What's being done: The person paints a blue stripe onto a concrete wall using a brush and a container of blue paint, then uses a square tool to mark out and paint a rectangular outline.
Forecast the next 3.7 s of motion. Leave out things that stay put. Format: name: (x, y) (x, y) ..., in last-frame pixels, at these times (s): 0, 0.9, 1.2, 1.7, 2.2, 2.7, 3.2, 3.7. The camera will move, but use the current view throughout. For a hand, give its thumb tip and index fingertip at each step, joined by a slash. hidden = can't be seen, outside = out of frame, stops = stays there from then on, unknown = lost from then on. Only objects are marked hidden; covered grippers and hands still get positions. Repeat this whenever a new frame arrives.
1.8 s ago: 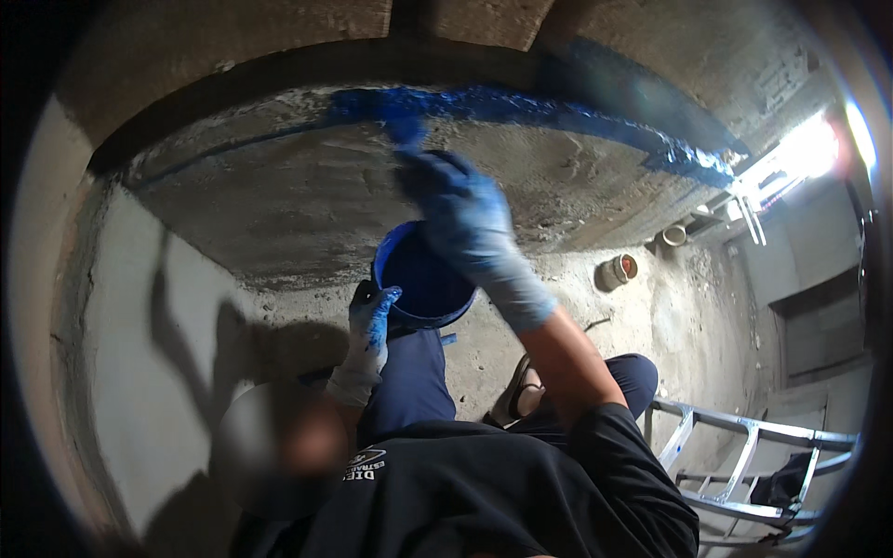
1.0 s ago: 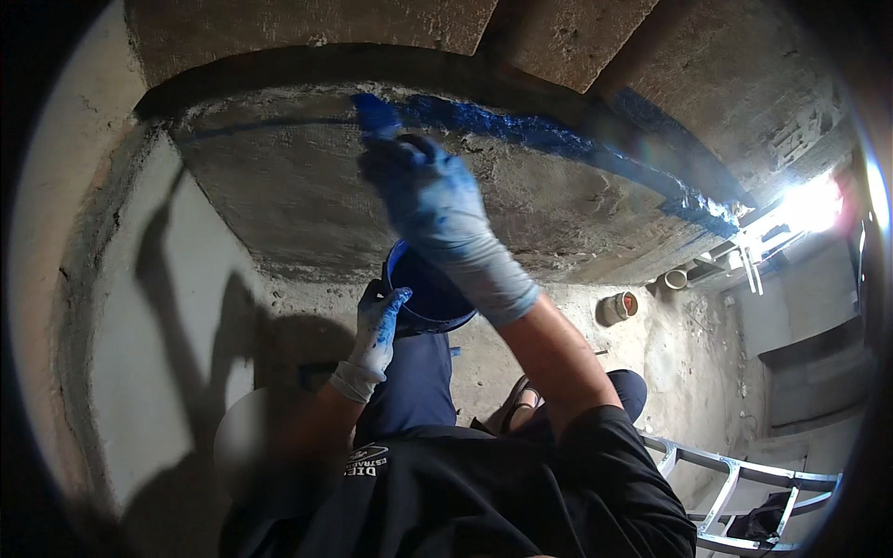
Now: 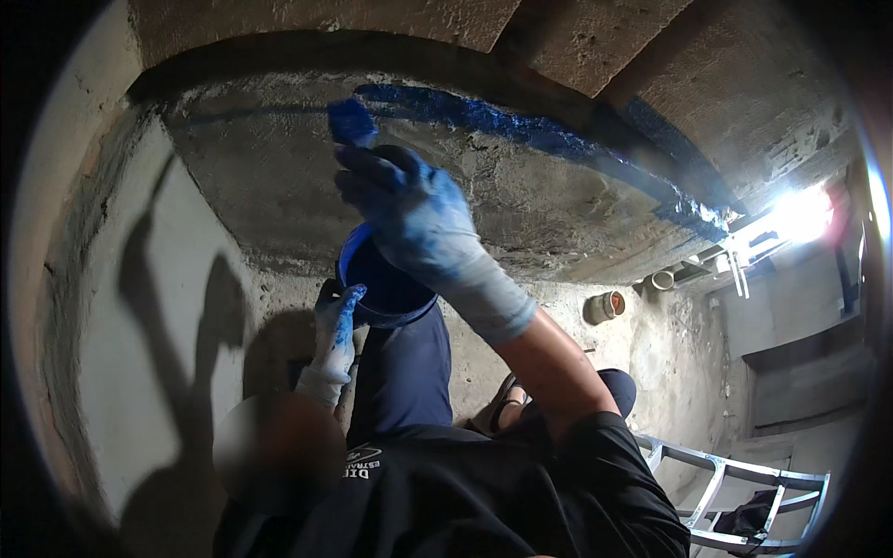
blue paint container: (386, 282) (373, 276) (396, 282) (486, 303) (476, 325) (500, 315) (518, 329) (515, 340)
blue paintbrush: (357, 135) (415, 130) (379, 137) (610, 275) (570, 338) (543, 311) (564, 322) (554, 319)
left hand: (359, 288)/(355, 281) (337, 296)/(337, 288) (364, 289)/(362, 282) (455, 306)/(450, 302) (456, 332)/(436, 326) (481, 315)/(477, 310) (499, 340)/(481, 333) (469, 350)/(467, 347)
right hand: (378, 196)/(355, 179) (411, 184)/(402, 163) (393, 200)/(373, 176) (655, 321)/(630, 300) (605, 351)/(584, 347) (555, 300)/(541, 304) (588, 313)/(567, 316) (589, 318)/(569, 320)

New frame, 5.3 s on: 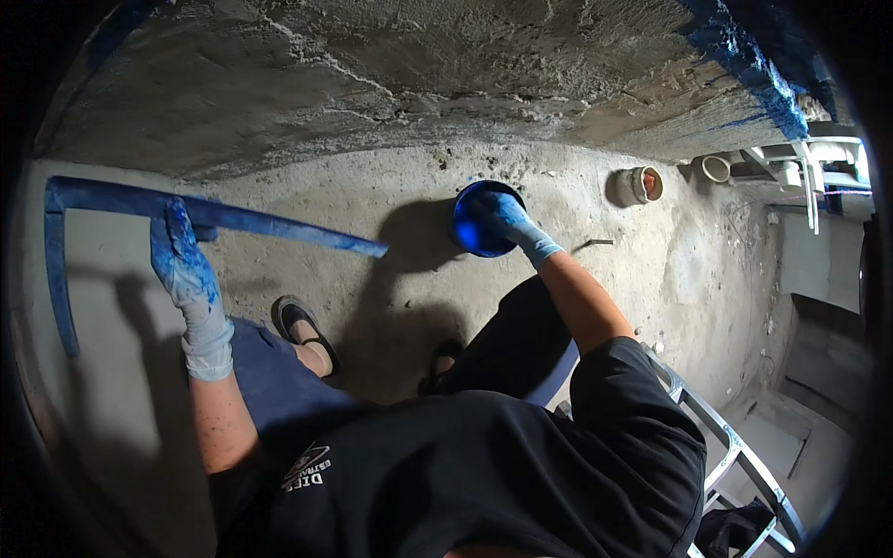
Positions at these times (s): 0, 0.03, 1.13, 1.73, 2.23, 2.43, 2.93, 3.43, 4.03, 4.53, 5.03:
blue paintbrush: (483, 208) (483, 209) (503, 232) (536, 240) (863, 281) hidden hidden hidden hidden hidden hidden
blue L-shaped square tool: (165, 206) (166, 205) (245, 228) (145, 289) hidden hidden hidden hidden hidden hidden hidden
left hand: (175, 208)/(187, 202) (175, 210)/(187, 205) (296, 229)/(298, 223) (192, 293)/(202, 292) unknown
right hand: (475, 203)/(474, 206) (474, 206)/(473, 207) (503, 232)/(502, 229) (579, 263)/(553, 251) unknown

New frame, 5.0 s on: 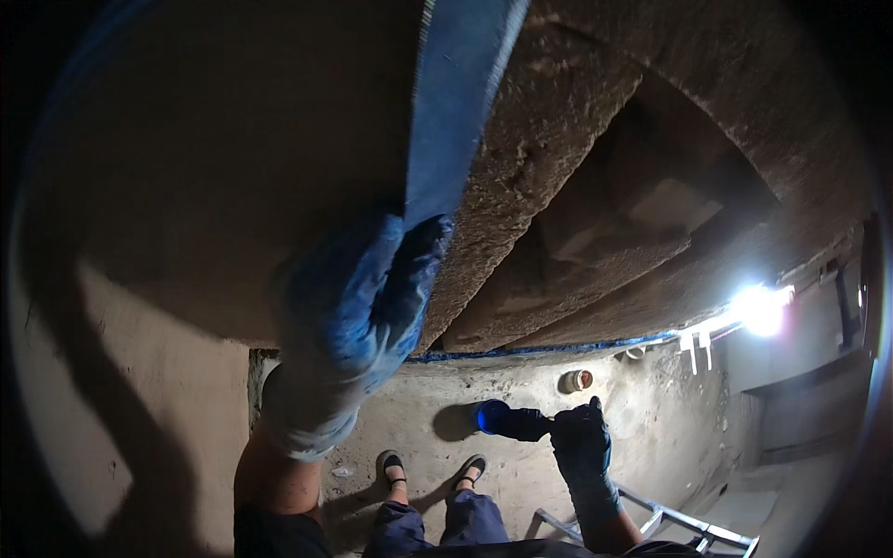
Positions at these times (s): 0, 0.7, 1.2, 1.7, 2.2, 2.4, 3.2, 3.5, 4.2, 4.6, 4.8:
blue paintbrush: (530, 424) (497, 438) (562, 459) (597, 467) (590, 468) (593, 466) (801, 374) (699, 193) (438, 345) (428, 362) (458, 397)
blue L-shaped square tool: (444, 146) (369, 176) (400, 161) (419, 173) (440, 210) (442, 211) (454, 177) (446, 190) (435, 277) (420, 266) (409, 285)
left hand: (428, 267)/(417, 208) (372, 265)/(351, 192) (413, 211)/(409, 190) (422, 217)/(417, 196) (448, 225)/(438, 196) (449, 226)/(443, 198) (444, 226)/(441, 200) (442, 220)/(437, 201) (414, 219)/(416, 191) (388, 208)/(386, 181) (388, 278)/(393, 253)
right hand: (597, 402)/(581, 423) (545, 421)/(538, 429) (647, 450)/(627, 473) (676, 480)/(662, 460) (687, 489)/(641, 474) (685, 491)/(637, 476) (691, 487)/(711, 460) (613, 369)/(632, 303) (431, 397)/(432, 391) (428, 406)/(427, 401) (453, 445)/(453, 438)

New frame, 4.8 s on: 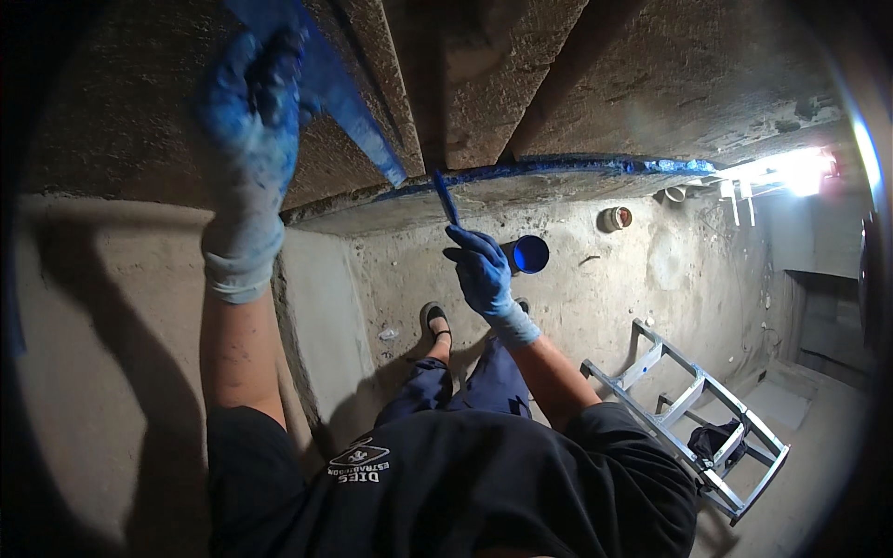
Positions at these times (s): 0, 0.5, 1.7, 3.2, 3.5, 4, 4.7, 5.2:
blue paintbrush: (448, 205) (456, 225) (381, 129) (428, 200) (449, 239) (471, 229) (522, 205) (454, 223)
blue L-shaped square tool: (314, 63) (349, 104) (340, 85) (329, 110) (329, 317) (551, 203) (757, 62) outside
left hand: (288, 61)/(289, 40) (356, 129)/(357, 120) (362, 133)/(360, 116) (344, 136)/(342, 146) (403, 276)/(407, 258) (560, 279)/(572, 261) (544, 205)/(487, 152) (447, 238)/(423, 191)
right hand: (453, 262)/(449, 252) (465, 281)/(457, 270) (396, 217)/(387, 200) (439, 263)/(433, 248) (491, 258)/(476, 258) (544, 284)/(565, 232) (745, 86)/(732, 63) (681, 6)/outside

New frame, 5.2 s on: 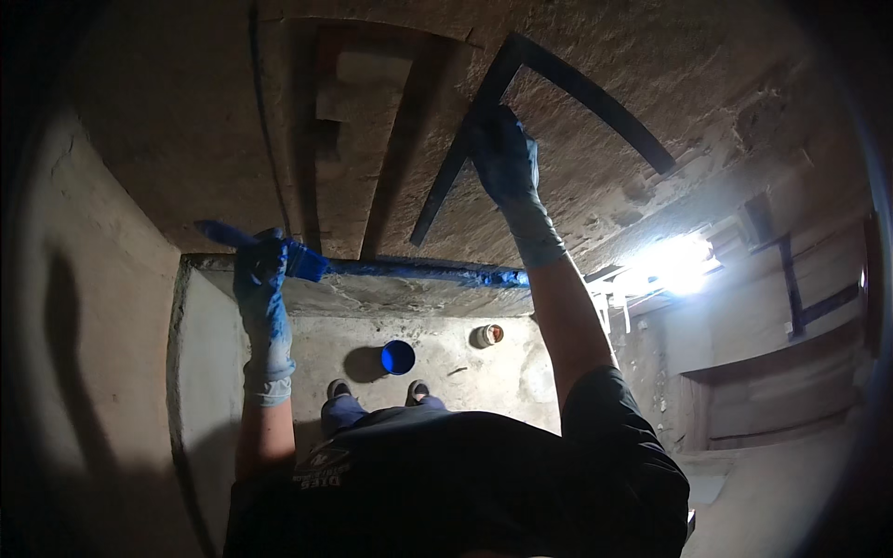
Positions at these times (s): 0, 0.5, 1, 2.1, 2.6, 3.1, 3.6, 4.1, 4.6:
blue paintbrush: (282, 254) (288, 277) (320, 241) (482, 86) (410, 190) (406, 215) (426, 151) (392, 256) (366, 350)
blue L-shaped square tool: (484, 109) (475, 94) (464, 109) (476, 95) (469, 90) (464, 109) (463, 121) (454, 143) (451, 196)
left hand: (274, 258)/(272, 234) (273, 279)/(268, 262) (310, 252)/(296, 238) (490, 80)/(494, 55) (413, 196)/(412, 176) (385, 216)/(400, 202) (390, 136)/(416, 117) (395, 260)/(392, 250) (366, 359)/(362, 355)
right hand: (472, 128)/(477, 115) (472, 105)/(475, 95) (468, 103)/(474, 90) (473, 104)/(471, 101) (471, 103)/(469, 96) (471, 108)/(469, 102) (472, 108)/(473, 95) (483, 105)/(493, 90) (445, 206)/(447, 194)

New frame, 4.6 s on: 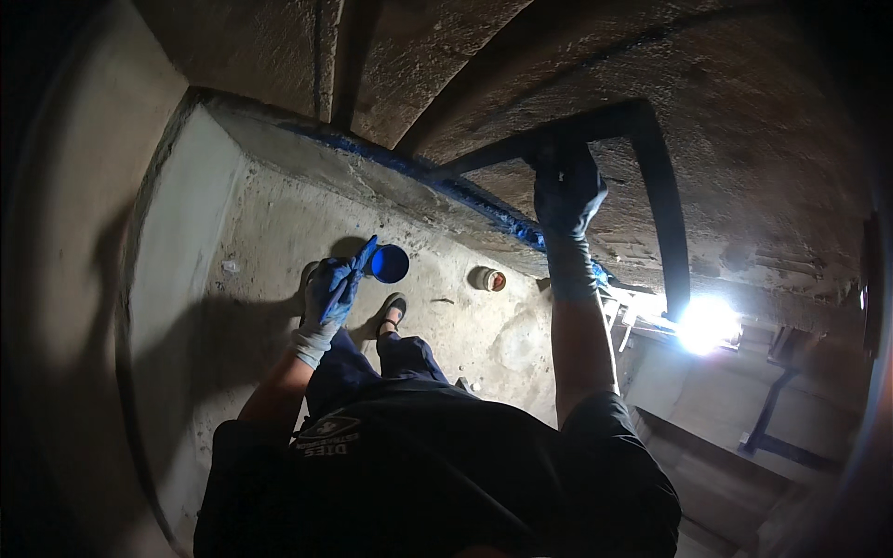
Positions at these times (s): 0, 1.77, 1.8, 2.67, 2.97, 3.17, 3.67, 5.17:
blue paintbrush: (359, 264) (413, 191) (413, 190) (406, 188) (401, 252) (404, 273) (388, 343) (389, 269)
blue L-shaped square tool: (558, 134) (539, 117) (540, 115) (541, 120) (538, 217) (527, 277) (453, 327) (275, 273)
left hand: (354, 275)/(352, 269) (416, 193)/(416, 184) (416, 193)/(416, 184) (409, 195)/(406, 187) (412, 248)/(413, 239) (420, 301)/(426, 287) (377, 337)/(396, 331) (242, 288)/(239, 287)
right hand: (544, 142)/(555, 129) (532, 121)/(539, 115) (532, 122)/(539, 115) (534, 125)/(543, 115) (509, 219)/(508, 216) (486, 279)/(492, 264) (405, 340)/(401, 334) (391, 268)/(392, 267)

